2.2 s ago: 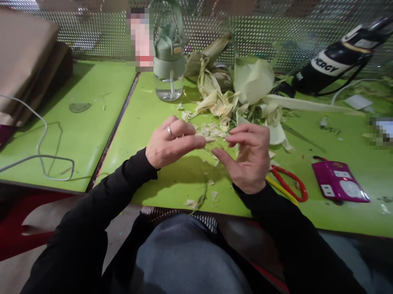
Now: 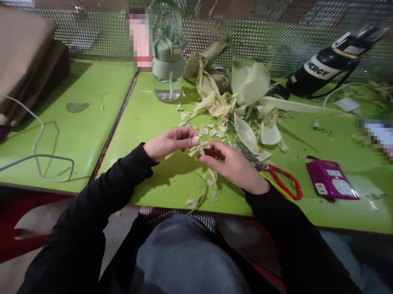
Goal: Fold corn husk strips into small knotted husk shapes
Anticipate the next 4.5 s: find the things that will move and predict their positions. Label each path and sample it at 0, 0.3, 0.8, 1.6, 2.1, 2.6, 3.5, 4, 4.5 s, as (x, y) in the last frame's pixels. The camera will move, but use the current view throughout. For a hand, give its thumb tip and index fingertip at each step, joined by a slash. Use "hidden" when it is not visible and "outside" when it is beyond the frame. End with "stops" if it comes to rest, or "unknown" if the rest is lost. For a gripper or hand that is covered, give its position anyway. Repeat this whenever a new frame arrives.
knotted corn husk strip: (200, 150) (197, 143) (194, 145) (196, 158) (202, 157) (192, 172) (200, 140) (201, 140) (193, 138)
thin green tying strand: (204, 194) (204, 194) (204, 194) (212, 182) (217, 160) hidden hidden hidden (206, 152)
left hand: (204, 146)/(196, 142) (195, 135)/(190, 134) (193, 137)/(187, 136) (196, 151)/(191, 146) (199, 150)/(196, 146) (197, 171)/(193, 166) (206, 143)/(201, 135) (204, 143)/(201, 138) (198, 132)/(195, 128)
right hand: (196, 159)/(197, 153) (235, 139)/(240, 142) (237, 138)/(246, 143) (213, 164)/(216, 167) (211, 143)/(216, 131) (193, 163)/(189, 161) (209, 140)/(208, 141) (210, 139)/(207, 142) (212, 139)/(217, 137)

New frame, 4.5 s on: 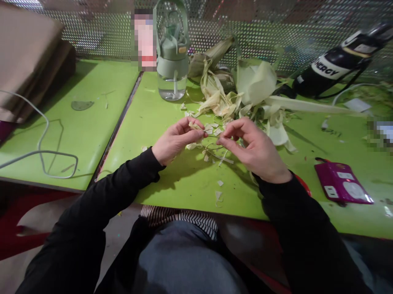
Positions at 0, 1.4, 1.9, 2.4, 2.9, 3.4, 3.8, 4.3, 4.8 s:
knotted corn husk strip: (198, 136) (200, 136) (206, 146) (204, 145) (205, 142) (206, 143) (206, 146) (212, 145) (208, 136)
thin green tying strand: (212, 150) (213, 141) hidden hidden hidden hidden hidden hidden hidden
left hand: (203, 130)/(200, 127) (207, 142)/(205, 136) (209, 148)/(206, 144) (210, 148)/(205, 144) (206, 142)/(203, 139) (209, 145)/(206, 142) (211, 152)/(206, 146) (216, 152)/(212, 142) (211, 140)/(204, 133)
right hand: (217, 138)/(223, 136) (219, 147)/(221, 146) (213, 147)/(214, 150) (211, 143)/(207, 139) (213, 144)/(211, 146) (210, 143)/(211, 146) (210, 146)/(212, 149) (216, 136)/(216, 139) (212, 141)/(209, 137)

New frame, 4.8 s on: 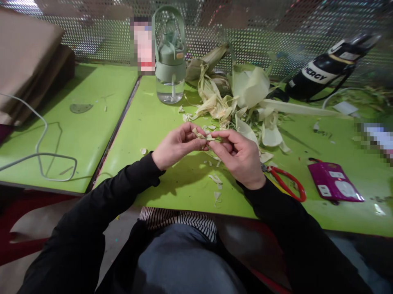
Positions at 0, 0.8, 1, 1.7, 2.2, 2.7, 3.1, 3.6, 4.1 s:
knotted corn husk strip: (206, 138) (209, 143) (207, 140) (217, 156) (210, 144) (202, 142) (197, 146) (200, 141) (200, 145)
left hand: (209, 142)/(202, 135) (215, 147)/(207, 140) (212, 141)/(204, 135) (216, 161)/(211, 152) (214, 147)/(212, 141) (201, 142)/(203, 140) (198, 150)/(198, 136) (200, 141)/(193, 127) (200, 149)/(202, 133)
right hand: (210, 143)/(207, 139) (216, 140)/(214, 141) (213, 143)/(210, 144) (211, 143)/(215, 149) (213, 141)/(208, 140) (210, 148)/(203, 146) (206, 149)/(203, 148) (206, 146)/(205, 143) (208, 150)/(202, 148)

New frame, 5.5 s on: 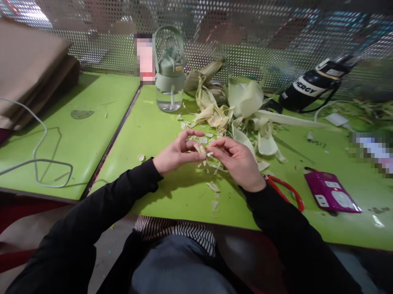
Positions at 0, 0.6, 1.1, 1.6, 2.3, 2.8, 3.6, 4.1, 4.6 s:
knotted corn husk strip: (203, 150) (202, 146) (190, 162) (190, 160) (187, 160) (190, 159) (192, 155) (197, 159) (194, 154)
thin green tying strand: (210, 163) (208, 162) hidden hidden (200, 159) hidden hidden hidden hidden
left hand: (207, 157)/(201, 136) (203, 149)/(202, 139) (186, 161)/(190, 163) (193, 165)/(188, 162) (188, 166)/(185, 166) (191, 160)/(188, 160) (192, 148)/(184, 148) (196, 159)/(187, 157) (193, 153)/(186, 148)
right hand: (207, 149)/(207, 151) (209, 149)/(208, 150) (192, 161)/(193, 163) (192, 159)/(192, 162) (207, 146)/(205, 141) (192, 158)/(194, 159) (203, 150)/(204, 153) (201, 149)/(203, 153) (198, 152)/(198, 155)

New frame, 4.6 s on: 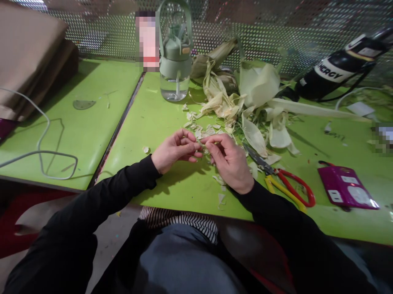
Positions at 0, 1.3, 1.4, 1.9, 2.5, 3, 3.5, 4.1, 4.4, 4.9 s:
knotted corn husk strip: (201, 146) (203, 149) (204, 151) (202, 153) (200, 154) (199, 155) (207, 157) (205, 162) (204, 160) (203, 159)
left hand: (200, 145)/(193, 140) (202, 148)/(199, 145) (203, 149)/(199, 146) (202, 152)/(197, 150) (202, 154)/(194, 150) (198, 151)/(198, 147) (201, 153)/(197, 142) (201, 156)/(210, 156) (200, 154)/(204, 156) (199, 152)/(202, 155)
right hand: (206, 144)/(206, 147) (207, 147)/(208, 148) (208, 148)/(209, 147) (202, 154)/(205, 156) (201, 160)/(202, 157) (201, 155)/(203, 155) (216, 147)/(210, 148) (205, 159)/(210, 158) (204, 158)/(206, 154) (205, 158)/(209, 155)

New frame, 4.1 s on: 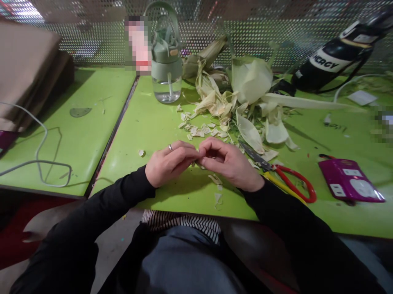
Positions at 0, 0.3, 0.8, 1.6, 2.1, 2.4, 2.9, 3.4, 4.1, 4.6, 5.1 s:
knotted corn husk strip: (197, 162) (195, 160) (195, 158) (193, 153) (193, 161) (197, 159) (202, 162) (193, 160) (189, 154) (195, 158) (198, 159)
thin green tying strand: hidden hidden hidden hidden (198, 160) (203, 154) hidden hidden hidden hidden hidden
left hand: (193, 156)/(201, 155) (191, 154)/(195, 155) (191, 152)/(193, 155) (190, 148)/(184, 148) (194, 154)/(185, 153) (196, 157)/(190, 150) (205, 164)/(198, 159) (202, 160)/(191, 154) (190, 153)/(182, 145) (192, 151)/(189, 146) (196, 151)/(191, 150)
right hand: (196, 159)/(202, 158) (196, 157)/(198, 154) (196, 158)/(201, 154) (202, 153)/(207, 161) (200, 154)/(206, 162) (203, 147)/(205, 153) (201, 143)/(196, 145) (199, 153)/(200, 157) (195, 156)/(193, 158) (195, 151)/(195, 148) (196, 154)/(199, 158)

